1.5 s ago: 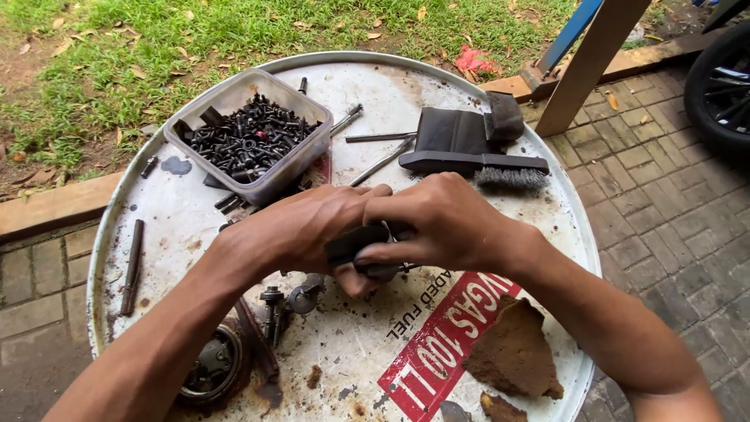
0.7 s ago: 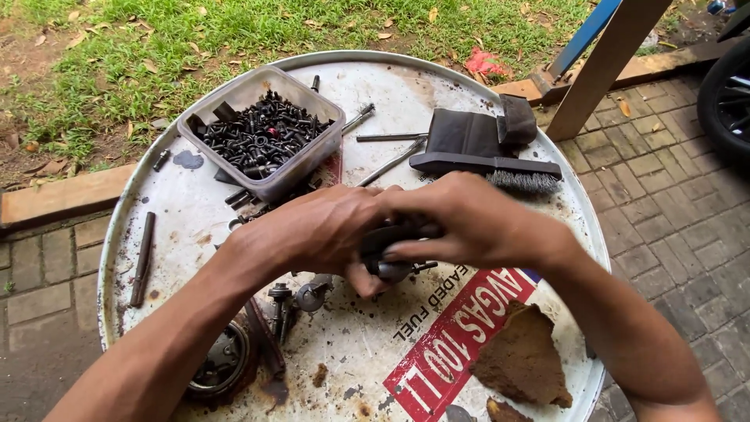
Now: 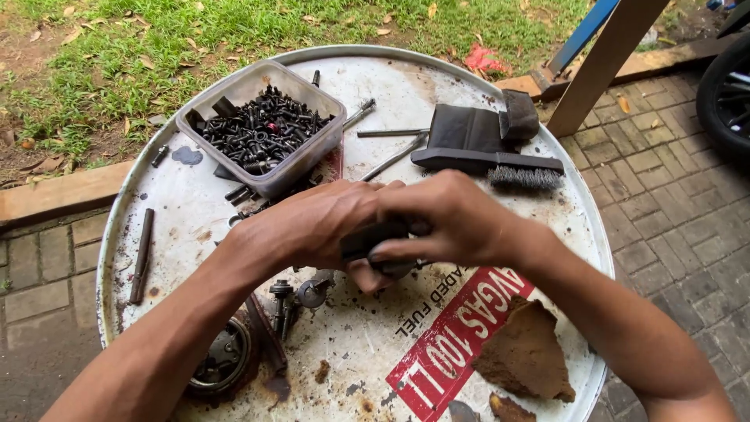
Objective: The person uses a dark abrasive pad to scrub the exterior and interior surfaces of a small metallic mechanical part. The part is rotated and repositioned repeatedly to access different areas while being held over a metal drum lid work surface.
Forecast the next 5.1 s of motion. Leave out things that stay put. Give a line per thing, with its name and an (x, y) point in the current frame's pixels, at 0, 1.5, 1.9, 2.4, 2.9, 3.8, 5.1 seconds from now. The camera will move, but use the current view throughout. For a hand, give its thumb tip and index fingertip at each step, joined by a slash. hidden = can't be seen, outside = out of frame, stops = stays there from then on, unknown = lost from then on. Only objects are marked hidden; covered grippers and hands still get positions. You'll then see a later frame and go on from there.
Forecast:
small dark abrasive pad: (370, 239) (410, 232) (409, 234) (388, 253) (393, 248) (400, 251) (371, 245)
left hand: (383, 288)/(394, 247) (372, 290)/(378, 218) (378, 298)/(381, 217) (376, 303)/(395, 221) (376, 298)/(382, 238) (379, 303)/(393, 220) (379, 275)/(382, 237)
right hand: (376, 255)/(364, 228) (410, 249)/(406, 236) (414, 247)/(406, 232) (389, 260)/(394, 242) (402, 264)/(398, 246) (407, 260)/(396, 247) (379, 261)/(367, 240)

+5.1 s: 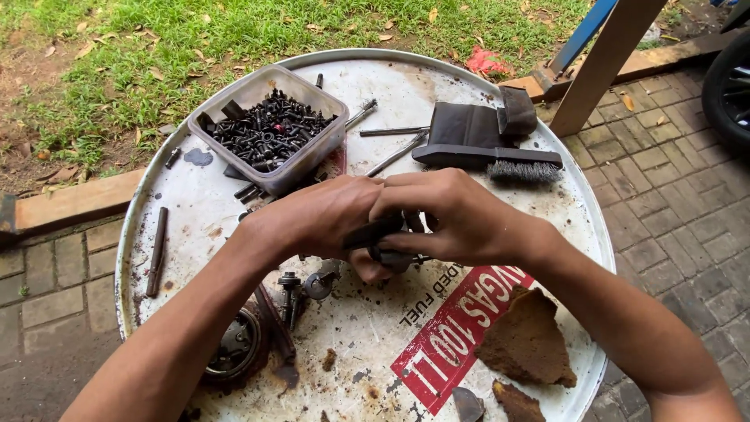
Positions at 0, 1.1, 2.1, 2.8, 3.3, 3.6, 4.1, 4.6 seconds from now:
small dark abrasive pad: (374, 232) (371, 228) (391, 230) (408, 234) (438, 145) (426, 226) (423, 228) (431, 233)
small metal mechanical part with studs: (393, 252) (393, 253) (399, 251) (398, 248) (397, 237) stops
left hand: (382, 264)/(385, 228) (374, 279)/(396, 241) (383, 282)/(405, 214) (390, 274)/(393, 220) (387, 283)/(398, 209) (387, 276)/(405, 203) (388, 275)/(401, 202) (378, 277)/(383, 211)
right hand: (382, 248)/(370, 228) (374, 247)/(354, 218) (400, 248)/(373, 218) (406, 236)/(388, 227) (426, 165)/(428, 143) (409, 235)/(401, 221) (411, 243)/(400, 219) (412, 250)/(427, 235)

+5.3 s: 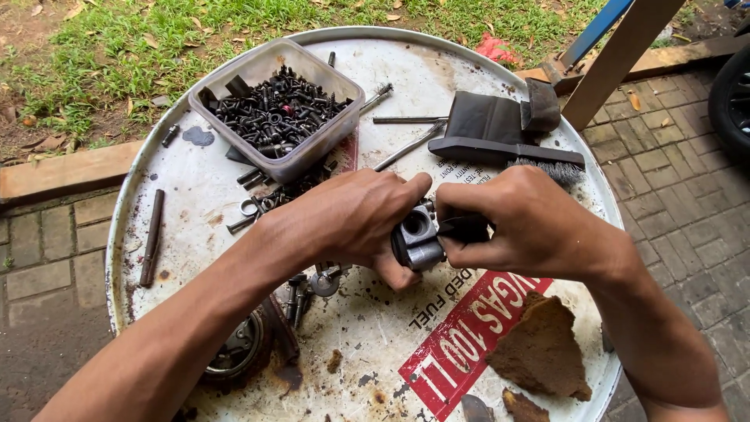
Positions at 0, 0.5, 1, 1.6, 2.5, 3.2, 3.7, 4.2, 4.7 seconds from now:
small dark abrasive pad: (464, 229) (446, 232) (448, 234) (431, 241) (448, 228) (452, 220) (448, 226) (424, 233) (423, 234)
left hand: (403, 295)/(399, 206) (405, 285)/(397, 203) (414, 285)/(412, 213) (408, 294)/(420, 204) (406, 289)/(411, 216) (404, 284)/(407, 223) (402, 287)/(412, 212) (405, 293)/(401, 225) (406, 287)/(424, 217)
right hand: (443, 245)/(447, 233) (432, 251)/(436, 240) (438, 252)/(436, 235) (420, 266)/(418, 238) (443, 256)/(444, 235) (438, 237)/(430, 222) (441, 255)/(431, 237) (425, 251)/(412, 226) (453, 246)/(440, 235)

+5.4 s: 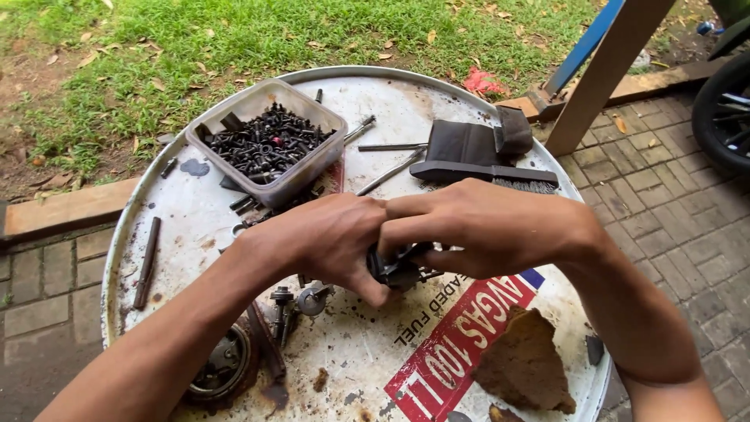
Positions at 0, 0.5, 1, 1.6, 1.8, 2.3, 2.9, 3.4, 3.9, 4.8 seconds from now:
small dark abrasive pad: (405, 253) (388, 252) (384, 255) (389, 261) (399, 255) (418, 207) (410, 240) (395, 247) (409, 244) (380, 251)
left hand: (384, 296)/(374, 255) (385, 304)/(413, 244) (384, 296)/(416, 235) (376, 306)/(398, 240) (377, 306)/(386, 245) (387, 309)/(412, 220) (383, 306)/(399, 239) (379, 305)/(392, 242) (381, 293)/(401, 248) (382, 295)/(394, 252)
right hand: (419, 261)/(380, 254) (402, 271)/(356, 243) (395, 270)/(359, 248) (401, 269)/(381, 250) (404, 269)/(386, 254) (421, 214)/(414, 198) (416, 263)/(402, 239) (401, 264)/(419, 246) (423, 259)/(410, 248) (400, 258)/(411, 246)

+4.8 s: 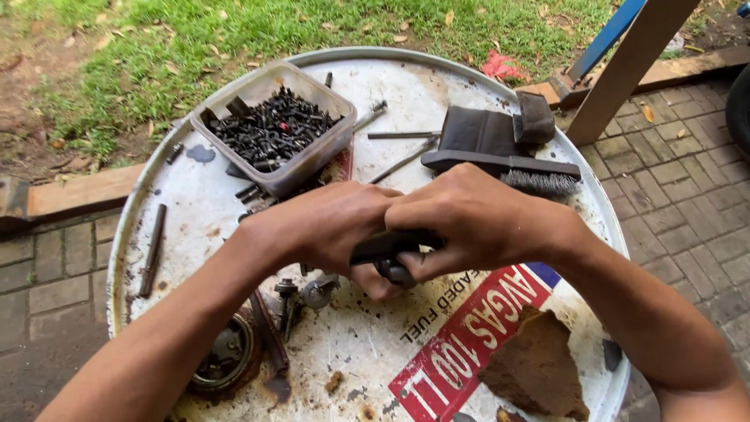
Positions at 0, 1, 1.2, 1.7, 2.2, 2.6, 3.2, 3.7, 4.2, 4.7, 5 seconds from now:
small dark abrasive pad: (387, 246) (481, 340) (481, 340) (456, 354) (480, 283) (451, 243) (419, 232) (428, 239) (394, 243) (407, 247) (404, 250)
small metal mechanical part with studs: (396, 266) (402, 254) (401, 253) (402, 250) (401, 252) (401, 253) (400, 259) (397, 259) (399, 267) (404, 268) (405, 269)
left hand: (388, 291)/(403, 246) (394, 312)/(409, 232) (396, 314)/(400, 233) (394, 308)/(410, 227) (394, 317)/(415, 225) (393, 311)/(420, 227) (390, 312)/(410, 230) (388, 311)/(394, 234) (381, 303)/(403, 235) (385, 293)/(402, 234) (389, 293)/(406, 234)
right hand: (408, 254)/(420, 241) (419, 237)/(416, 233) (453, 275)/(452, 274) (455, 328)/(454, 328) (470, 283)/(452, 287) (438, 255)/(424, 233) (416, 252)/(407, 234) (420, 264)/(411, 237) (404, 264)/(407, 245) (423, 261)/(407, 251) (423, 261)/(417, 257)

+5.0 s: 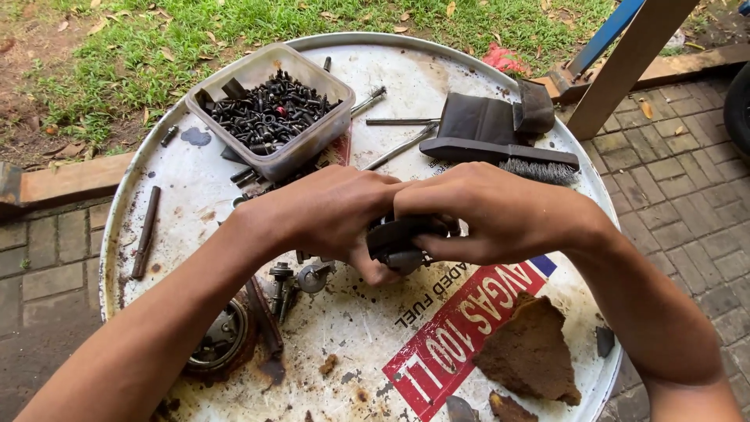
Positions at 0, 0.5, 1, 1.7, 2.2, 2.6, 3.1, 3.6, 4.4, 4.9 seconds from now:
small dark abrasive pad: (401, 233) (371, 240) (429, 218) (430, 315) (420, 316) (445, 295) (443, 201) (427, 209) (418, 233) (403, 239)
small metal mechanical part with studs: (401, 254) (398, 257) (398, 245) (396, 243) (397, 238) (398, 238) (397, 239) (395, 244) (394, 247) (391, 250)
left hand: (385, 277)/(403, 219) (382, 256)/(398, 220) (386, 292)/(403, 222) (390, 303)/(415, 211) (383, 290)/(404, 212) (388, 302)/(403, 214) (389, 296)/(396, 216) (385, 285)/(398, 219) (390, 294)/(388, 224) (384, 299)/(394, 222)
right hand: (419, 245)/(414, 240) (400, 249)/(407, 234) (430, 242)/(408, 233) (426, 233)/(403, 213) (439, 335)/(450, 304) (455, 301)/(467, 282) (439, 218)/(405, 188) (415, 219)/(402, 209) (403, 243)/(392, 230) (392, 243)/(385, 233)

